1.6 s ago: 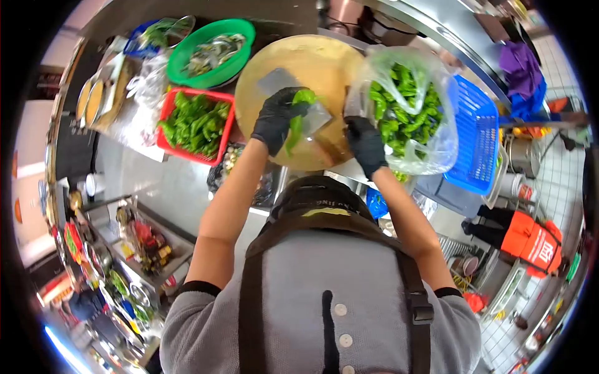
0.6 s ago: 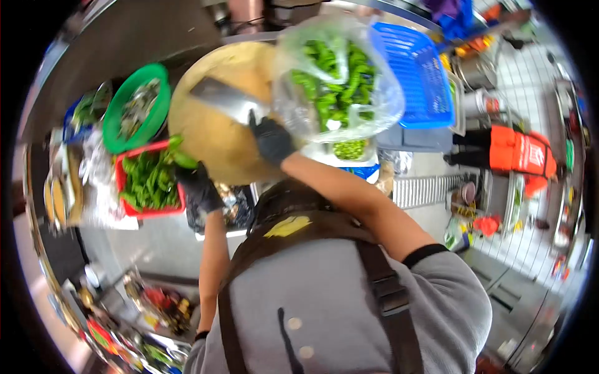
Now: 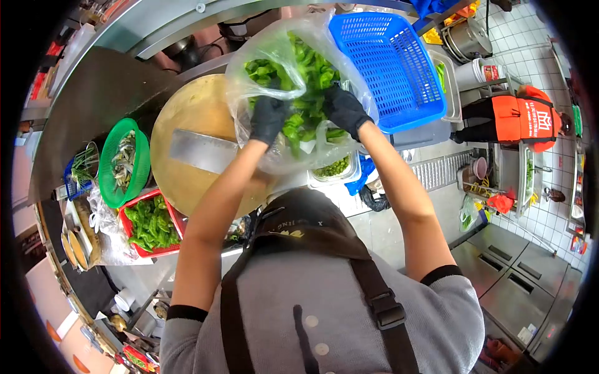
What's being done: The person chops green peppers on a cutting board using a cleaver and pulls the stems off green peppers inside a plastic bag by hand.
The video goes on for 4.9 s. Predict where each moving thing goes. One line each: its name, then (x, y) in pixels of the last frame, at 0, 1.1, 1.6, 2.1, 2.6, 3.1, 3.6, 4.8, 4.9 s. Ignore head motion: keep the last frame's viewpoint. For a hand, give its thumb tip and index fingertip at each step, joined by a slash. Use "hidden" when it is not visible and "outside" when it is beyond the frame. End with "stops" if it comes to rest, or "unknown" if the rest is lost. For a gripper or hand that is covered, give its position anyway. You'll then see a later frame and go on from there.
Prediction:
clear plastic bag of green peppers: (298, 93) (297, 97) (297, 100) (291, 94) (282, 88) (283, 88) (283, 88) (295, 95) (296, 96)
plump green pepper: hidden hidden hidden hidden hidden (280, 51) (210, 157) hidden hidden
left hand: (292, 101)/(282, 85) (294, 96)/(299, 91) (283, 54)/(282, 42) (279, 68)/(287, 49) (246, 41)/(246, 21) (268, 63)/(264, 60) (218, 175)/(203, 164) (277, 127)/(282, 115) (276, 99)/(278, 86)
right hand: (324, 104)/(321, 93) (333, 69)/(325, 57) (304, 73)/(298, 49) (305, 38)/(298, 26) (330, 78)/(318, 78) (293, 74)/(291, 54) (295, 104)/(289, 97) (267, 50)/(262, 41) (269, 48)/(264, 40)

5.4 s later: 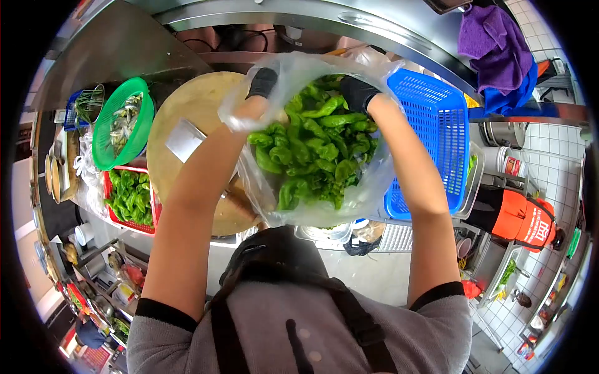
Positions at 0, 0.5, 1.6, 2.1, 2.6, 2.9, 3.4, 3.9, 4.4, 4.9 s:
steel cleaver: (189, 143) (189, 143) (189, 143) (189, 143) (190, 173) (170, 192) (168, 192) (177, 187) (174, 219) (181, 225)
slender green pepper: hidden hidden (325, 133) (200, 221) (182, 186) (182, 187) (182, 187) (177, 184) (168, 216) (168, 216)
left hand: (276, 90)/(277, 79) (322, 71)/(322, 62) (332, 118)/(335, 113) (190, 222)/(198, 198) (182, 195)/(171, 185) (185, 197)/(175, 186) (185, 197)/(176, 187) (181, 196)/(165, 182) (162, 236)/(151, 230) (155, 241)/(148, 236)
right hand: (336, 85)/(329, 74) (348, 58)/(346, 49) (342, 155)/(344, 152) (228, 248)/(224, 243) (219, 207)/(217, 179) (198, 226)/(198, 212) (197, 221)/(200, 214) (199, 238)/(197, 211) (211, 251)/(193, 234) (225, 259)/(205, 243)

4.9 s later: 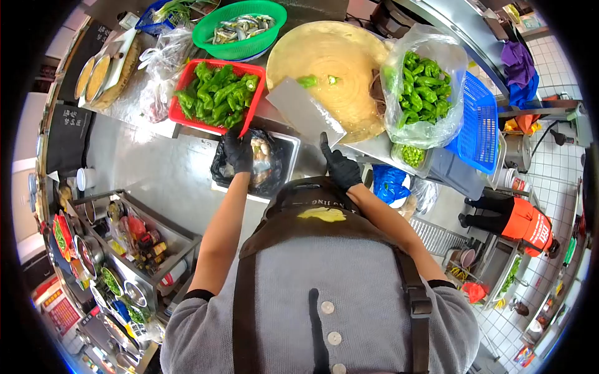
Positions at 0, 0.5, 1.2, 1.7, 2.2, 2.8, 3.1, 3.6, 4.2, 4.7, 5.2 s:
steel cleaver: (306, 114) (362, 99) (352, 65) (313, 102) (305, 100) (353, 76) (371, 79) (356, 72) (349, 66) (339, 63) (339, 63)
slender green pepper: (307, 81) (302, 85) (250, 86) (295, 90) (295, 89) (308, 76) (266, 63) (206, 69) hidden hidden hidden
left hand: (251, 132)/(242, 126) (295, 96)/(293, 83) (260, 101)/(249, 87) (288, 104)/(283, 94) (288, 104)/(283, 97) (310, 89)/(303, 67) (269, 79)/(267, 70) (222, 90)/(216, 75) (230, 42)/(227, 32) (431, 75)/(439, 71) (428, 71)/(432, 59)
right hand: (333, 165)/(325, 137) (357, 155)/(370, 127) (357, 112)/(365, 85) (337, 142)/(332, 129) (326, 139)/(323, 130) (370, 136)/(367, 115) (381, 132)/(379, 112) (366, 118)/(370, 91) (368, 110)/(375, 86) (423, 103)/(428, 93) (439, 93)/(442, 85)

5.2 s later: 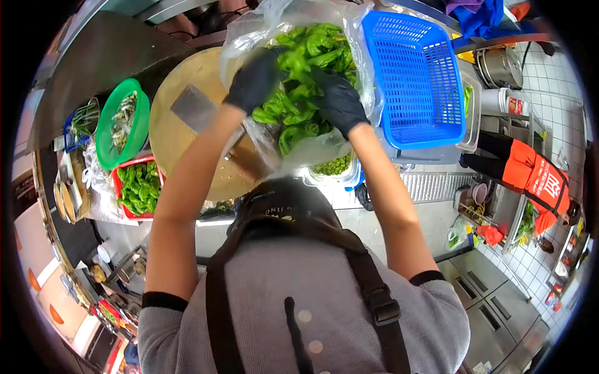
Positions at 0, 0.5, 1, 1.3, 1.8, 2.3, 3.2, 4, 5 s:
steel cleaver: (199, 112) (199, 112) (199, 112) (199, 112) (206, 123) (196, 110) stops
curled light green pepper: hidden hidden (323, 115) (295, 135) (173, 182) (284, 100) hidden hidden hidden
left hand: (284, 74)/(284, 50) (308, 93)/(308, 82) (292, 76)/(294, 71) (250, 114)/(244, 98) (177, 200)/(175, 186) (283, 119)/(287, 102) (301, 65)/(310, 47) (291, 45)/(286, 28) (276, 64)/(276, 52)
right hand: (315, 94)/(317, 78) (364, 79)/(363, 74) (351, 91)/(362, 74) (307, 128)/(304, 121) (219, 187)/(214, 175) (329, 71)/(345, 50) (335, 45)/(330, 37) (325, 40)/(321, 31) (331, 65)/(333, 61)

